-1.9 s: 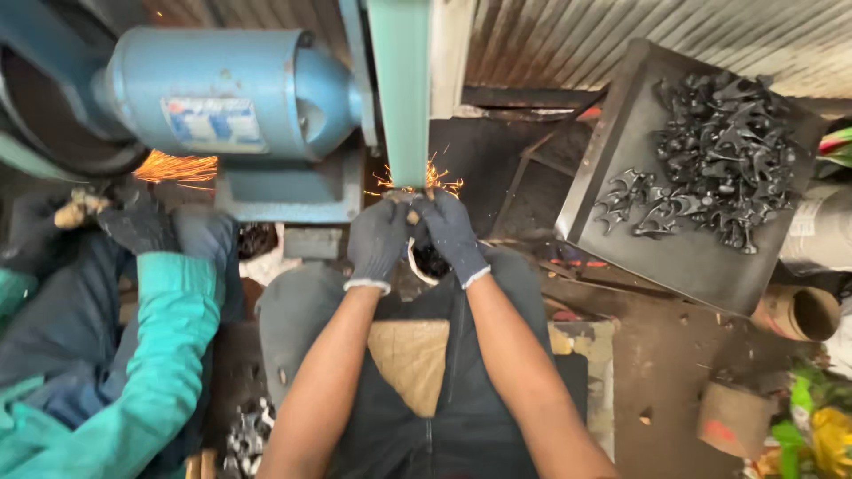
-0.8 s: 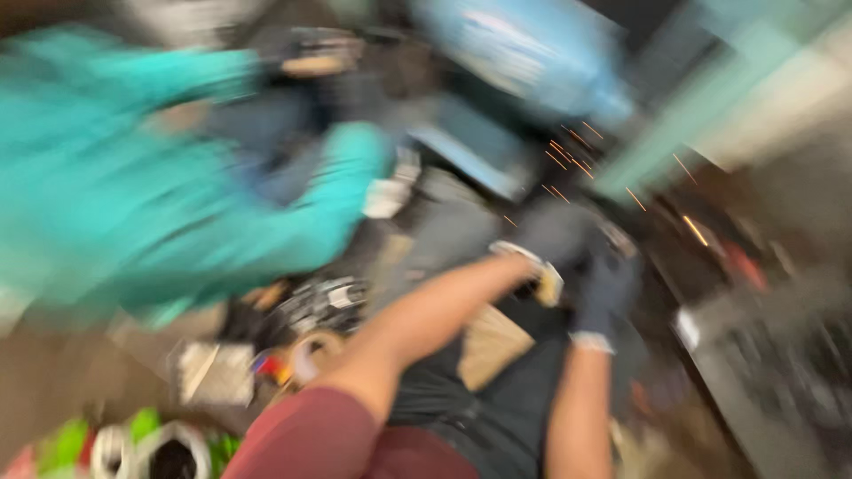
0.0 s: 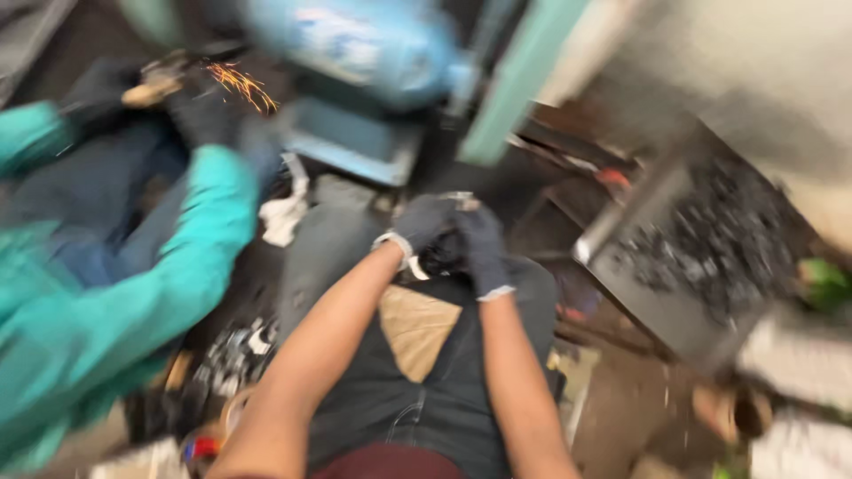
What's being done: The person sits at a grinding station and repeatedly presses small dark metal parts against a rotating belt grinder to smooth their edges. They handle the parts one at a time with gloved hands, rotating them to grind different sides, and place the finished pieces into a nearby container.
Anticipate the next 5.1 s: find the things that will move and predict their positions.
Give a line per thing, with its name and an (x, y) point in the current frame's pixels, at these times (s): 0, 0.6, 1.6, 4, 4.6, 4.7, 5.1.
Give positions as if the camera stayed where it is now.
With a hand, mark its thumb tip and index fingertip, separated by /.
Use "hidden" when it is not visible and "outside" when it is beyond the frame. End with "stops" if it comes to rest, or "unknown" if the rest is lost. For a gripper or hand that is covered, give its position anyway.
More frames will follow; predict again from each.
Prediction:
small dark forked metal part: (461, 200) (475, 197) (467, 188) hidden (469, 194) (460, 176) (479, 183)
left hand: (463, 209)/(467, 207) (459, 200)/(456, 204) (453, 196)/(453, 205) (505, 212)/(488, 202) (464, 186)/(449, 194) (453, 177)/(439, 190) (476, 184)/(468, 192)
right hand: (454, 212)/(452, 201) (463, 214)/(464, 188) (457, 203)/(452, 189) (421, 219)/(423, 205) (474, 192)/(466, 187) (463, 184)/(454, 186) (491, 189)/(486, 186)

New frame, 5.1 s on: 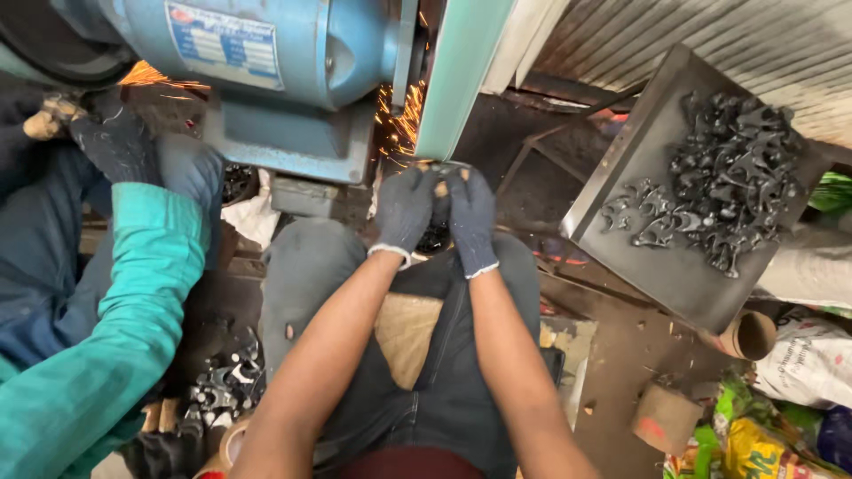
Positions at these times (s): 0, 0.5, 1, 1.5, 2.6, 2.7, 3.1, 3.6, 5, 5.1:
small dark forked metal part: (441, 169) (429, 167) (450, 195) (421, 168) (447, 168) (448, 171) (428, 160) hidden (430, 165) (422, 164)
left hand: (436, 172)/(430, 180) (419, 173)/(411, 177) (447, 195)/(428, 200) (417, 170)/(416, 180) (427, 176)/(427, 163) (420, 178)/(420, 174) (419, 163)/(409, 177) (440, 176)/(438, 177) (420, 165)/(420, 178) (419, 167)/(421, 189)
right hand: (454, 174)/(449, 169) (436, 177)/(431, 169) (456, 202)/(455, 188) (433, 175)/(429, 179) (444, 180)/(431, 176) (438, 184)/(426, 175) (432, 166)/(428, 169) (462, 158)/(452, 154) (427, 166)/(420, 167) (429, 165)/(423, 160)

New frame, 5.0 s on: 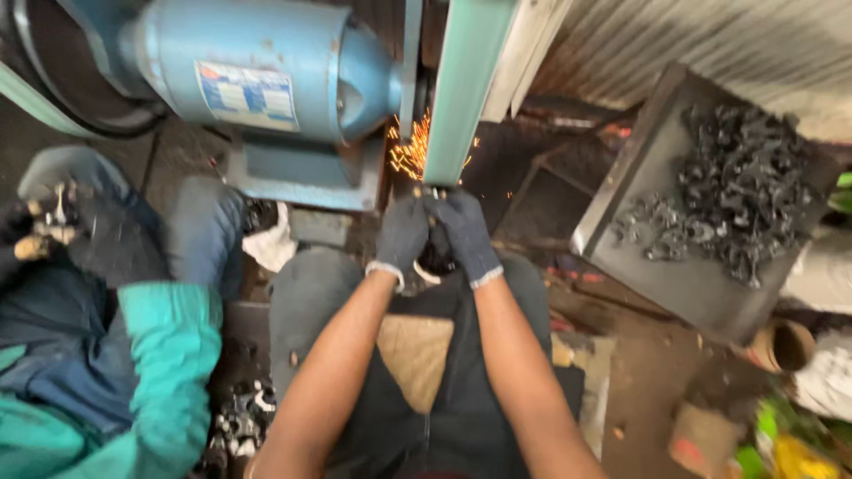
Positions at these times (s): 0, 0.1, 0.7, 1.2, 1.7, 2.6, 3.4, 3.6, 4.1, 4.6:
small dark forked metal part: (434, 192) (427, 191) (434, 195) (443, 215) (444, 204) (461, 201) hidden hidden hidden hidden
small dark forked metal part: (626, 229) (626, 229) (626, 229) (626, 229) (626, 229) (626, 229) (586, 236) (466, 254) (439, 221) (446, 195)
left hand: (424, 193)/(425, 205) (423, 194)/(427, 214) (424, 204)/(413, 216) (433, 216)/(438, 223) (430, 205)/(436, 214) (443, 215)/(438, 228) (483, 262)/(487, 245) (465, 263)/(464, 245) (431, 215)/(416, 221) (444, 195)/(436, 206)
right hand: (430, 194)/(424, 195) (433, 192)/(427, 188) (427, 207)/(424, 196) (433, 235)/(431, 207) (431, 222)/(432, 200) (473, 198)/(476, 184) (596, 233)/(598, 219) (476, 255)/(478, 238) (444, 215)/(437, 209) (459, 199)/(455, 195)

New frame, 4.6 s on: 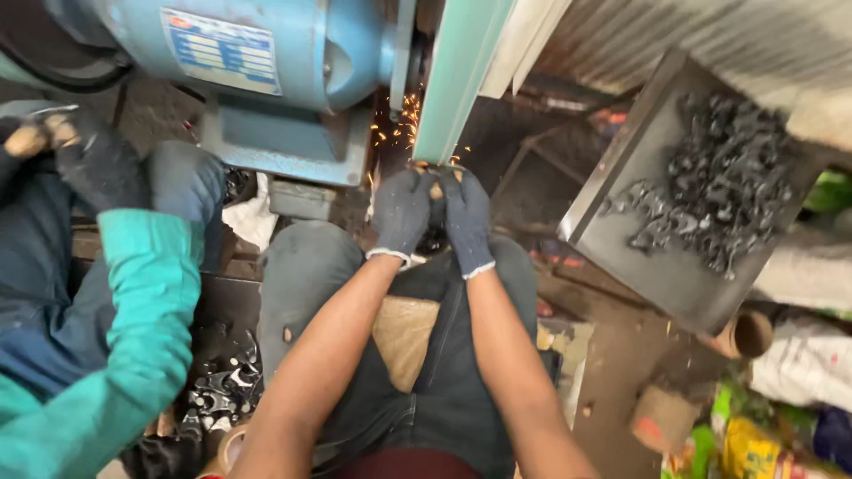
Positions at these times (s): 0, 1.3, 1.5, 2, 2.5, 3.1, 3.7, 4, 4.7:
small dark forked metal part: (434, 169) (430, 192) (424, 168) (443, 172) (433, 189) (427, 172) (452, 167) (439, 189) (421, 173)
left hand: (432, 169)/(423, 180) (428, 183)/(418, 188) (418, 173)/(418, 180) (434, 175)/(429, 185) (419, 195)/(415, 186) (420, 179)/(407, 188) (444, 176)/(433, 189) (434, 192)/(425, 188) (407, 179)/(407, 192)
right hand: (447, 175)/(443, 169) (440, 192)/(442, 192) (433, 177)/(430, 180) (449, 184)/(444, 189) (445, 193)/(436, 189) (437, 179)/(433, 177) (463, 172)/(458, 170) (432, 208)/(450, 180) (416, 186)/(410, 176)

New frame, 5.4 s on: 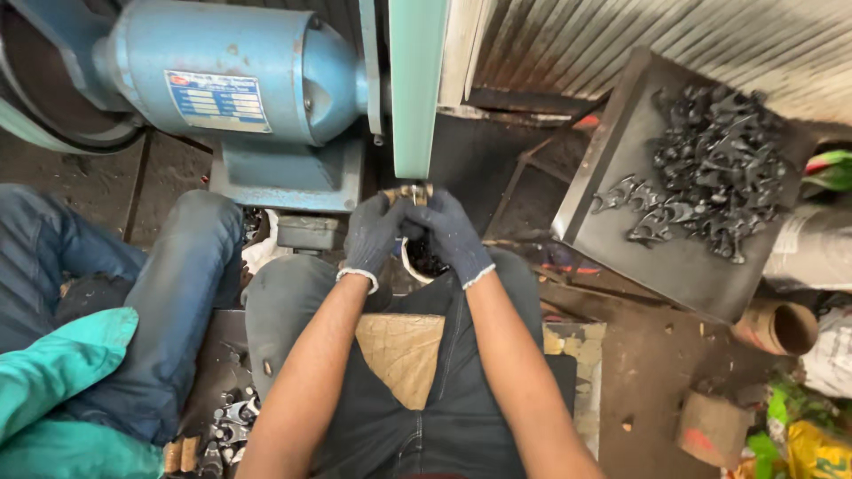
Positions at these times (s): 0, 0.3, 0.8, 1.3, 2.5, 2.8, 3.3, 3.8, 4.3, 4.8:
small dark forked metal part: (417, 194) (418, 190) (415, 193) (433, 205) hidden hidden hidden hidden hidden hidden
small dark forked metal part: (612, 197) (612, 197) (612, 197) (612, 197) (614, 190) (465, 235) (437, 213) (398, 190) (461, 197) (422, 186)
left hand: (406, 199)/(403, 207) (409, 187)/(400, 198) (406, 199)/(414, 206) (423, 218)/(418, 223) (460, 247)/(450, 242) (460, 250)/(467, 238) (430, 230)/(418, 211) (386, 198)/(382, 211) (438, 202)/(436, 199) (423, 186)/(416, 199)
right hand: (411, 211)/(406, 195) (413, 209)/(411, 185) (407, 202)/(401, 193) (436, 210)/(436, 187) (604, 189)/(616, 184) (478, 234)/(481, 214) (445, 218)/(436, 218) (406, 199)/(405, 209) (463, 209)/(461, 198) (436, 192)/(432, 186)

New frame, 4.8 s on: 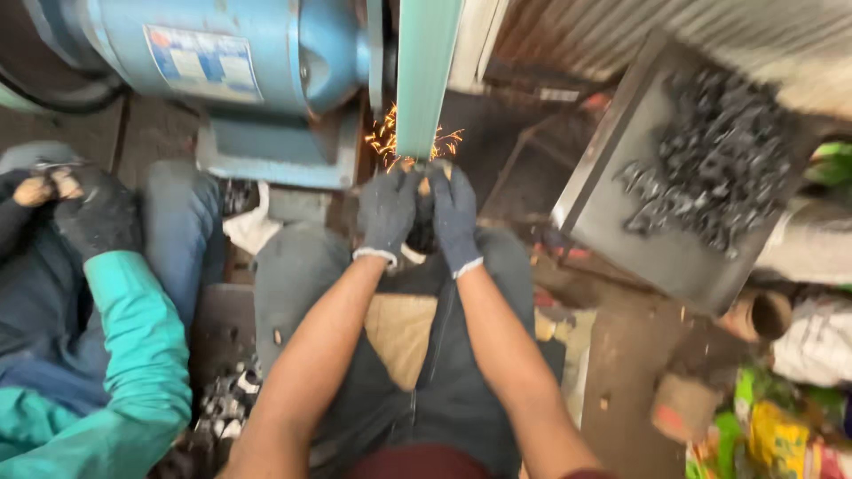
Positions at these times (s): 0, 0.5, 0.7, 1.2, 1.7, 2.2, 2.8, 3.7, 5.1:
small dark forked metal part: (421, 166) (429, 192) (417, 173) (415, 166) (422, 183) (412, 190) (402, 179) (423, 168) (404, 164)
left hand: (421, 166)/(413, 178) (425, 186)/(415, 183) (413, 177)/(413, 182) (414, 171)/(408, 187) (406, 190)/(403, 189) (395, 174)/(384, 190) (399, 182)/(391, 191) (425, 173)/(421, 183) (405, 170)/(405, 176)
right hand: (434, 172)/(430, 165) (435, 197)/(434, 193) (429, 180)/(427, 182) (427, 184)/(423, 188) (430, 183)/(421, 183) (413, 193)/(408, 188) (416, 189)/(412, 188) (444, 162)/(438, 164) (412, 169)/(404, 163)

